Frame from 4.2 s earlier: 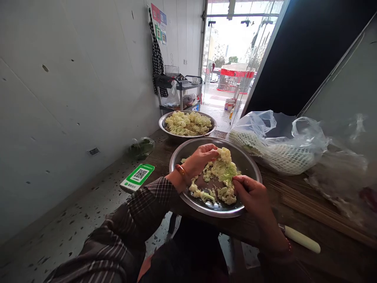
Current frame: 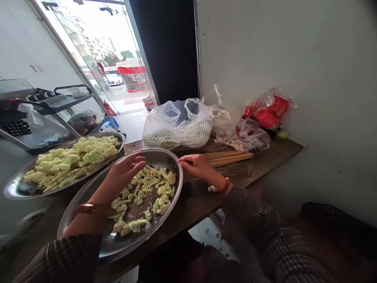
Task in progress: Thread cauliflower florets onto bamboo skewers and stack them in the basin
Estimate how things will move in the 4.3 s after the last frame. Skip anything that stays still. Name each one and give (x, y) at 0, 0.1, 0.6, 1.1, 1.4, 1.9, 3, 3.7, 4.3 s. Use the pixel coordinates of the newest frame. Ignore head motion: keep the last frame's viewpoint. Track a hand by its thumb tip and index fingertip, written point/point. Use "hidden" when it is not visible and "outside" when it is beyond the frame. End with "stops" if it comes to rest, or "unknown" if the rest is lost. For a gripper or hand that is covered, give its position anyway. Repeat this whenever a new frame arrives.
bamboo skewer: hidden hidden hidden (212, 145) (208, 141) (170, 164) (168, 191) (167, 187) (163, 183)
left hand: (150, 162)/(146, 154) (145, 160)/(143, 153) (143, 160)/(142, 152) (140, 160)/(139, 154) (141, 160)/(139, 153) (140, 169)/(143, 166) (130, 177)/(130, 177) (157, 191)/(158, 184) (151, 184)/(153, 185)
right hand: (182, 164)/(178, 163) (199, 157)/(196, 157) (208, 154)/(208, 150) (210, 149)/(209, 147) (207, 143)/(204, 137) (171, 168)/(166, 166) (158, 189)/(155, 186) (161, 185)/(157, 179) (159, 185)/(156, 181)

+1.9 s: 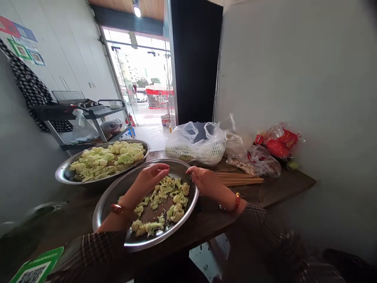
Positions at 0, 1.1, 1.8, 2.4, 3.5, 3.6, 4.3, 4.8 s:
bamboo skewer: (191, 171) (187, 194) (187, 191) (184, 187) (170, 185) stops
left hand: (170, 170)/(169, 169) (153, 178)/(152, 178) (172, 196)/(172, 190) (168, 188)/(169, 190) (155, 171)/(153, 169) (155, 170)/(154, 171) (156, 169)/(158, 173) (158, 171)/(156, 177)
right hand: (192, 174)/(187, 173) (180, 191)/(176, 188) (183, 187)/(179, 182) (181, 187)/(177, 184) (170, 189)/(166, 184) (170, 189)/(166, 184) (172, 188)/(167, 182) (169, 189)/(165, 185)

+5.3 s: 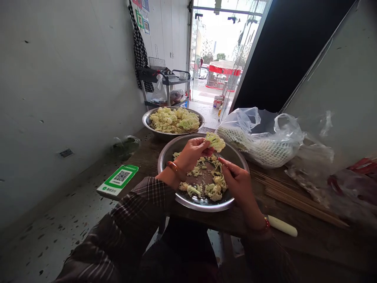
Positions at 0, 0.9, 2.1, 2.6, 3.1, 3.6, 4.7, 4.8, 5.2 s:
bamboo skewer: (220, 160) (224, 163) (229, 163) (229, 162) (225, 163) (224, 164) (227, 164) (228, 166) (237, 170)
large fan-shaped cauliflower floret: (215, 142) (219, 146) (226, 150) (224, 148) (221, 146) (218, 148) (224, 153) (225, 156) (234, 150)
left hand: (214, 141)/(211, 147) (219, 147)/(214, 155) (225, 153)/(220, 160) (223, 150)/(220, 156) (219, 143)/(219, 150) (217, 141)/(217, 151) (226, 148)/(219, 159) (228, 150)/(221, 161) (227, 152)/(226, 155)
right hand: (222, 166)/(217, 159) (226, 169)/(221, 162) (228, 164)/(224, 169) (226, 167)/(220, 163) (226, 168)/(220, 163) (225, 170)/(219, 164) (223, 164)/(226, 177) (224, 164)/(228, 177) (231, 161)/(228, 166)

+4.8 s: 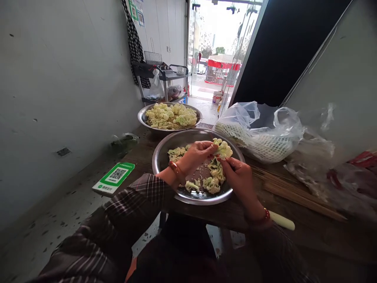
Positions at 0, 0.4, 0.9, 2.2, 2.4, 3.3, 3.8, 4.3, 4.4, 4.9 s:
bamboo skewer: (225, 160) (234, 164) (234, 162) (220, 162) (221, 161) (221, 161) (221, 161) (223, 161) stops
large fan-shaped cauliflower floret: (222, 149) (231, 144) (232, 143) (215, 151) (216, 151) (216, 150) (216, 150) (218, 150) stops
small cauliflower floret: hidden hidden hidden (199, 136) (203, 134) (199, 133) (201, 134) (205, 138) (208, 142) (212, 144)
left hand: (224, 144)/(218, 155) (224, 146)/(223, 149) (200, 183)/(201, 183) (203, 131)/(200, 136) (205, 134)/(204, 134) (206, 137)/(199, 135) (202, 141)/(201, 136) (205, 145)/(205, 141) (208, 147)/(208, 143) (211, 136)/(213, 140)
right hand: (221, 158)/(225, 171) (228, 155)/(225, 160) (229, 154)/(225, 156) (216, 162)/(216, 170) (216, 161)/(217, 171) (217, 161)/(217, 171) (218, 161)/(217, 170) (219, 160)/(222, 172) (219, 159)/(224, 172) (219, 159)/(221, 170)

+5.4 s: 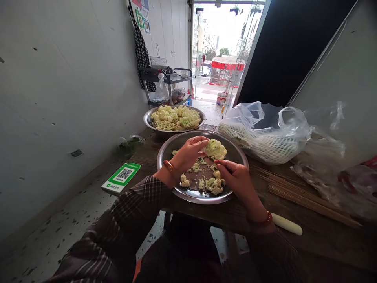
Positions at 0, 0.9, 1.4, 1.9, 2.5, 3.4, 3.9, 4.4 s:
bamboo skewer: (221, 163) (228, 163) (237, 161) (237, 161) (235, 160) (230, 161) (223, 164) (222, 165)
large fan-shaped cauliflower floret: (217, 151) (224, 152) (236, 146) (236, 146) (235, 147) (228, 149) (218, 154) (218, 155)
small cauliflower floret: (209, 145) (216, 148) (227, 141) (227, 141) (225, 142) (218, 145) (210, 151) (209, 151)
left hand: (211, 141)/(208, 143) (216, 141)/(215, 146) (218, 177)/(224, 176) (213, 172)/(220, 172) (207, 176)/(221, 170) (206, 141)/(203, 136) (200, 135)/(196, 131) (201, 135)/(194, 135)
right hand: (218, 165)/(214, 165) (223, 162)/(226, 173) (233, 156)/(227, 157) (233, 157)/(226, 156) (231, 157)/(226, 158) (227, 160)/(221, 161) (219, 165)/(220, 175) (217, 166)/(222, 177)

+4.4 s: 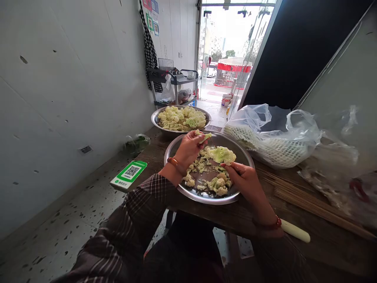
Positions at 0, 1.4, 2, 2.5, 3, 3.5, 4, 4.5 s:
bamboo skewer: (229, 166) (230, 167) (230, 165) (230, 165) (236, 165) (243, 163) (242, 163) (233, 164)
large fan-shaped cauliflower floret: (224, 156) (225, 157) (227, 155) (226, 155) (232, 153) (241, 149) (240, 149) (230, 153)
small cauliflower floret: (216, 152) (216, 153) (217, 151) (217, 151) (224, 148) (234, 143) (233, 143) (222, 149)
green-stemmed cauliflower floret: (204, 136) (206, 135) (213, 140) (212, 141) (221, 144) (230, 138) (230, 139) (217, 145)
left hand: (208, 135)/(201, 135) (210, 135)/(203, 134) (218, 141)/(213, 141) (218, 142)/(214, 144) (217, 138)/(217, 141) (215, 177)/(215, 177) (214, 174)/(216, 174) (206, 135)/(204, 135)
right hand: (224, 166)/(228, 178) (224, 167)/(235, 180) (226, 165)/(234, 178) (225, 166)/(232, 179) (231, 163)/(228, 168) (239, 158)/(232, 160) (238, 159)/(231, 162) (229, 164)/(226, 170)

